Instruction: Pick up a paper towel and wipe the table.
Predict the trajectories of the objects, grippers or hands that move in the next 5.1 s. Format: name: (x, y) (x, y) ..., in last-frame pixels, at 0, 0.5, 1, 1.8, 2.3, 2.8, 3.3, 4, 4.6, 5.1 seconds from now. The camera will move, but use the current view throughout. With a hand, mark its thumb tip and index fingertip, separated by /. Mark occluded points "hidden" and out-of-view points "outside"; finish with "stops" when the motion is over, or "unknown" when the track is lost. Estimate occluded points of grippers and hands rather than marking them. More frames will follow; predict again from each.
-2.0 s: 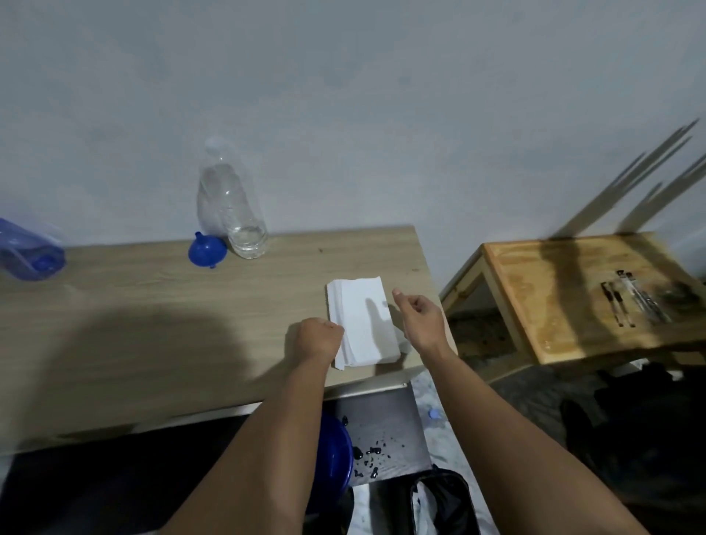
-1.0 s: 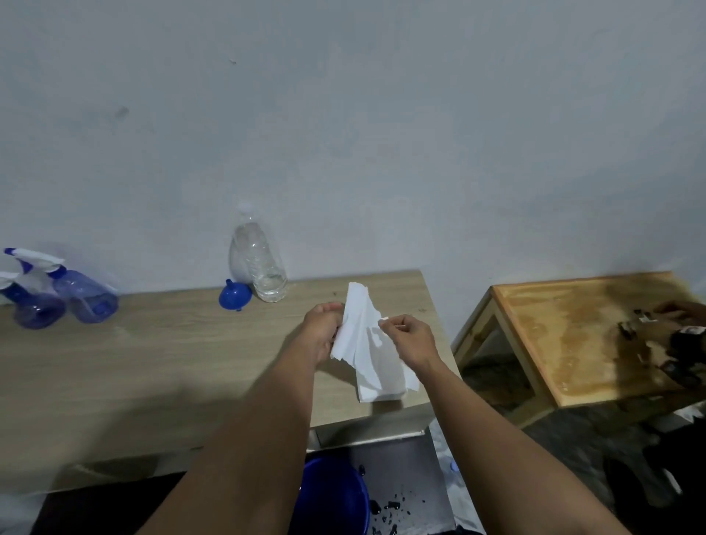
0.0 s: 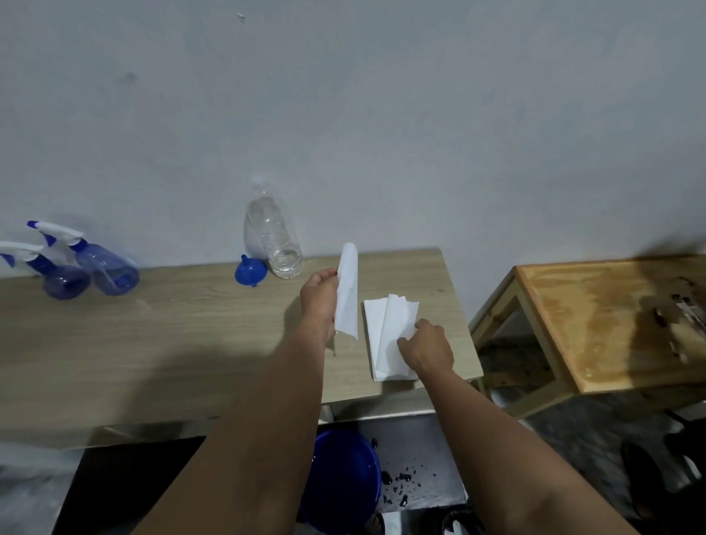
white paper towel: (347, 291) (316, 301) (145, 320) (32, 323) (37, 363) outside outside (19, 344) (144, 313) (258, 313)
left hand: (341, 283)/(341, 274) (298, 295)/(303, 279) (98, 297)/(134, 298) outside/(39, 320) outside/(6, 346) outside outside outside (19, 334)/(28, 318) (89, 322)/(89, 306)
right hand: (405, 340)/(419, 330) (322, 287)/(318, 291) (128, 302)/(142, 299) (33, 316)/(38, 312) (44, 343)/(59, 340) (24, 350)/(30, 337) (0, 345)/(7, 347) outside/(12, 333) (99, 334)/(141, 299) (217, 322)/(260, 297)

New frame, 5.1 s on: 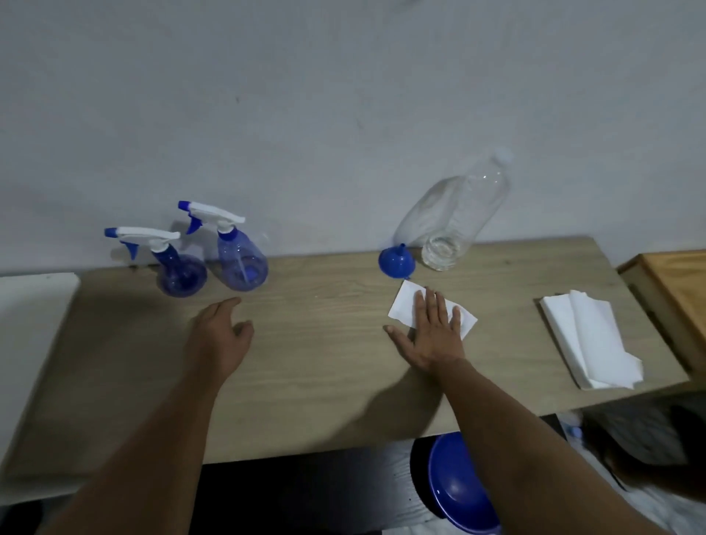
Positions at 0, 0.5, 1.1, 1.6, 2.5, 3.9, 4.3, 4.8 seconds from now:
white paper towel: (431, 312) (469, 369) (225, 383) (59, 442) (372, 427) outside outside outside
left hand: (247, 328)/(236, 307) (218, 351)/(202, 327) (58, 419)/(38, 393) outside (273, 391)/(253, 365) (530, 516)/(522, 490) outside outside
right hand: (391, 324)/(423, 292) (416, 354)/(471, 352) (146, 400)/(225, 364) outside/(42, 423) (347, 476)/(356, 411) outside outside outside

